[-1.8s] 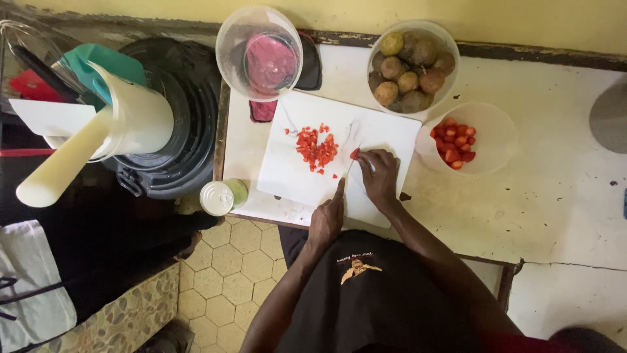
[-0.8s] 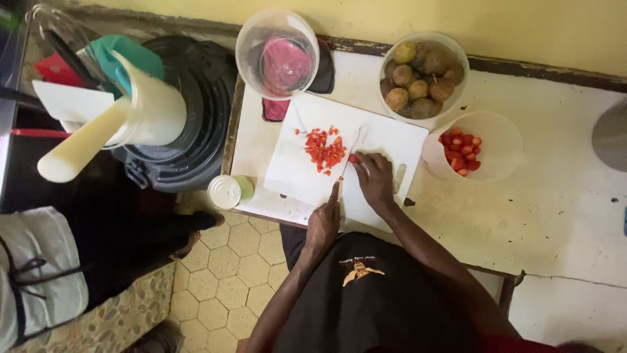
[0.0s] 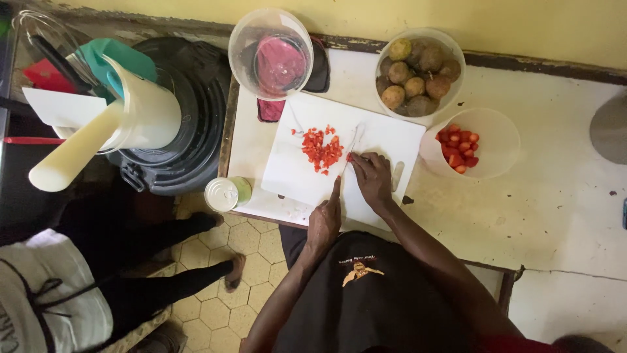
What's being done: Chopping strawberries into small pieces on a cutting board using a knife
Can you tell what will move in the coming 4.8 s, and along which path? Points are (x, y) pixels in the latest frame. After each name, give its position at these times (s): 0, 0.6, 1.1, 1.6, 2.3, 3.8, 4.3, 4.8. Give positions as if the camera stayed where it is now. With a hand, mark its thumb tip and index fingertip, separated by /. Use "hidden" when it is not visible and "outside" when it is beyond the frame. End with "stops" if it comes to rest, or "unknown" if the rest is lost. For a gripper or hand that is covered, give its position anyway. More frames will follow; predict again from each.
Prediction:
kitchen knife: (344, 166) (346, 166) (343, 173) (345, 174) (346, 173) (330, 165) (338, 166) (342, 169)
left hand: (338, 203)/(340, 179) (340, 203)/(341, 180) (336, 209)/(337, 186) (337, 211)/(340, 186) (337, 210)/(341, 184) (326, 204)/(329, 194) (334, 197)/(331, 183) (336, 203)/(335, 187)
right hand: (351, 162)/(350, 155) (351, 161)/(353, 156) (353, 162)/(356, 156) (352, 161)/(354, 157) (355, 161)/(356, 159) (378, 178)/(381, 169) (439, 137)/(437, 149) (454, 144)/(449, 153)

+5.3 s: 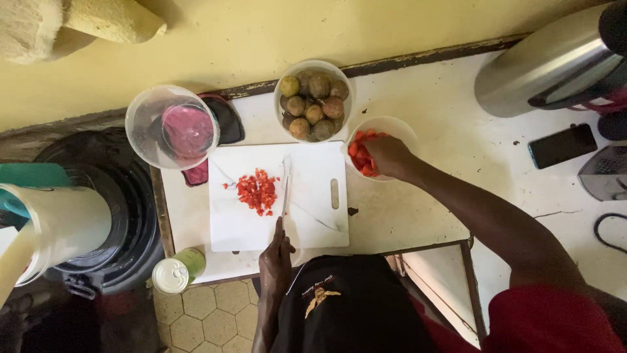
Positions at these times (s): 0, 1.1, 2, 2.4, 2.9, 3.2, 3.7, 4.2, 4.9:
kitchen knife: (284, 204) (271, 213) (286, 210) (289, 206) (289, 205) (285, 217) (280, 211) (273, 211) (272, 215)
strawberry half: hidden hidden hidden hidden hidden hidden (278, 192) (278, 194) (289, 175)
left hand: (284, 240)/(279, 217) (279, 244)/(275, 230) (288, 243)/(284, 222) (292, 238)/(288, 216) (291, 238)/(287, 216) (287, 251)/(282, 229) (286, 247)/(279, 225) (281, 242)/(275, 227) (278, 248)/(271, 228)
right hand: (366, 152)/(357, 152) (281, 203)/(287, 194) (292, 199)/(290, 195) (295, 196)/(293, 195) (295, 196)/(294, 196) (291, 198)/(289, 197) (290, 198)/(286, 192) (277, 203)/(274, 187) (302, 186)/(297, 188)

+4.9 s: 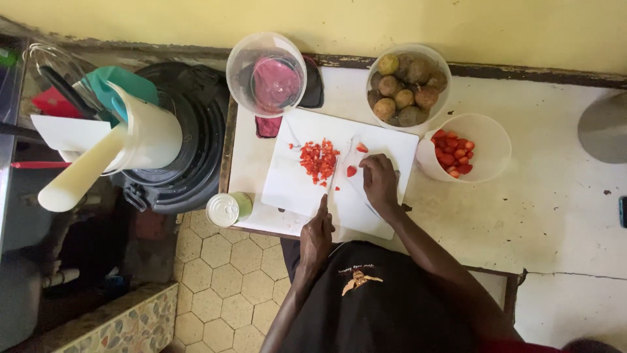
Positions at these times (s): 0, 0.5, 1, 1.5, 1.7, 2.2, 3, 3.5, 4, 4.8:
kitchen knife: (330, 183) (318, 187) (328, 191) (339, 185) (339, 185) (339, 188) (340, 187) (327, 196) (321, 201) (333, 187)
left hand: (328, 215)/(325, 195) (316, 219)/(314, 199) (324, 223)/(323, 203) (332, 217)/(332, 196) (333, 218)/(333, 198) (331, 221)/(332, 200) (334, 219)/(335, 198) (325, 229)/(324, 207) (318, 233)/(317, 212) (330, 218)/(328, 198)
right hand: (365, 166)/(360, 166) (348, 176)/(352, 167) (352, 177)/(351, 166) (347, 178)/(346, 173) (346, 178)/(344, 174) (346, 178)/(344, 174) (347, 178)/(347, 173) (354, 177)/(344, 168) (346, 179)/(346, 171) (343, 179)/(345, 173)

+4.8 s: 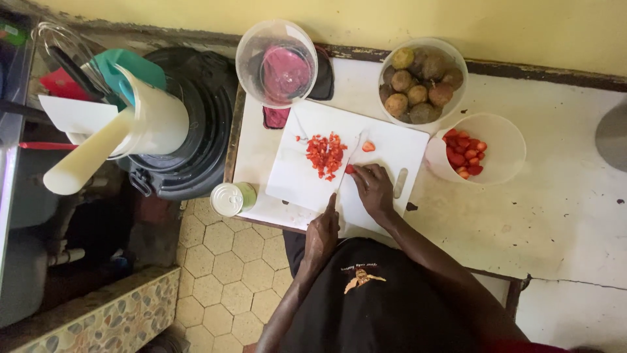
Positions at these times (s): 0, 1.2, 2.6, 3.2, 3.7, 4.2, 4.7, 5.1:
left hand: (335, 213)/(334, 193) (335, 212)/(334, 190) (329, 226)/(330, 206) (338, 212)/(338, 190) (335, 219)/(335, 196) (336, 217)/(337, 195) (337, 214)/(338, 193) (329, 221)/(331, 200)

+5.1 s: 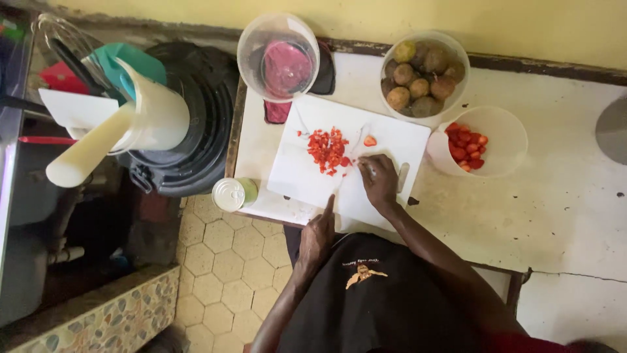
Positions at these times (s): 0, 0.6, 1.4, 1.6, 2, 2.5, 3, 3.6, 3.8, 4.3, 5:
kitchen knife: (339, 184) (328, 168) (345, 177) (348, 180) (347, 178) (348, 177) (348, 178) (349, 176) (349, 177) (350, 176) (341, 177)
strawberry half: (369, 140) (360, 160) (365, 167) (361, 169) (356, 164) stops
left hand: (330, 217)/(333, 195) (327, 201)/(324, 181) (337, 207)/(337, 188) (339, 210)/(340, 191) (340, 210)/(341, 190) (341, 207)/(342, 187) (342, 209)/(342, 189) (344, 206)/(345, 185) (342, 208)/(344, 187) (343, 208)/(344, 185) (338, 210)/(336, 187)
right hand: (357, 163)/(358, 159) (358, 167)/(365, 157) (372, 170)/(361, 163) (363, 170)/(359, 164) (355, 169)/(356, 161) (356, 168)/(357, 162) (357, 167)/(357, 163) (358, 167)/(357, 164) (359, 168)/(360, 166) (360, 166)/(359, 165) (365, 165)/(359, 151)

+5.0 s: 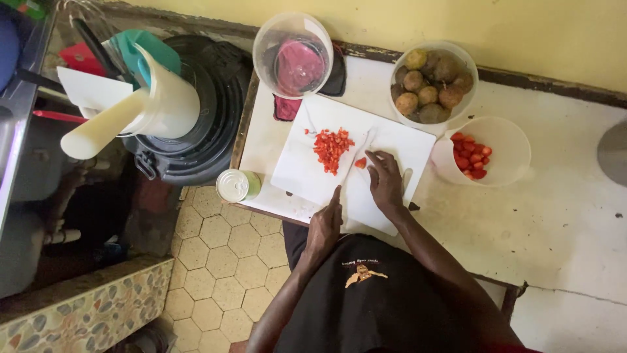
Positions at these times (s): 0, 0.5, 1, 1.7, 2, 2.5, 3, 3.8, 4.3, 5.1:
right hand: (370, 166)/(365, 151) (355, 170)/(358, 161) (354, 169)/(356, 161) (356, 168)/(358, 161) (356, 169)/(358, 163) (357, 168)/(359, 162) (356, 168)/(358, 162) (358, 169)/(361, 165) stops

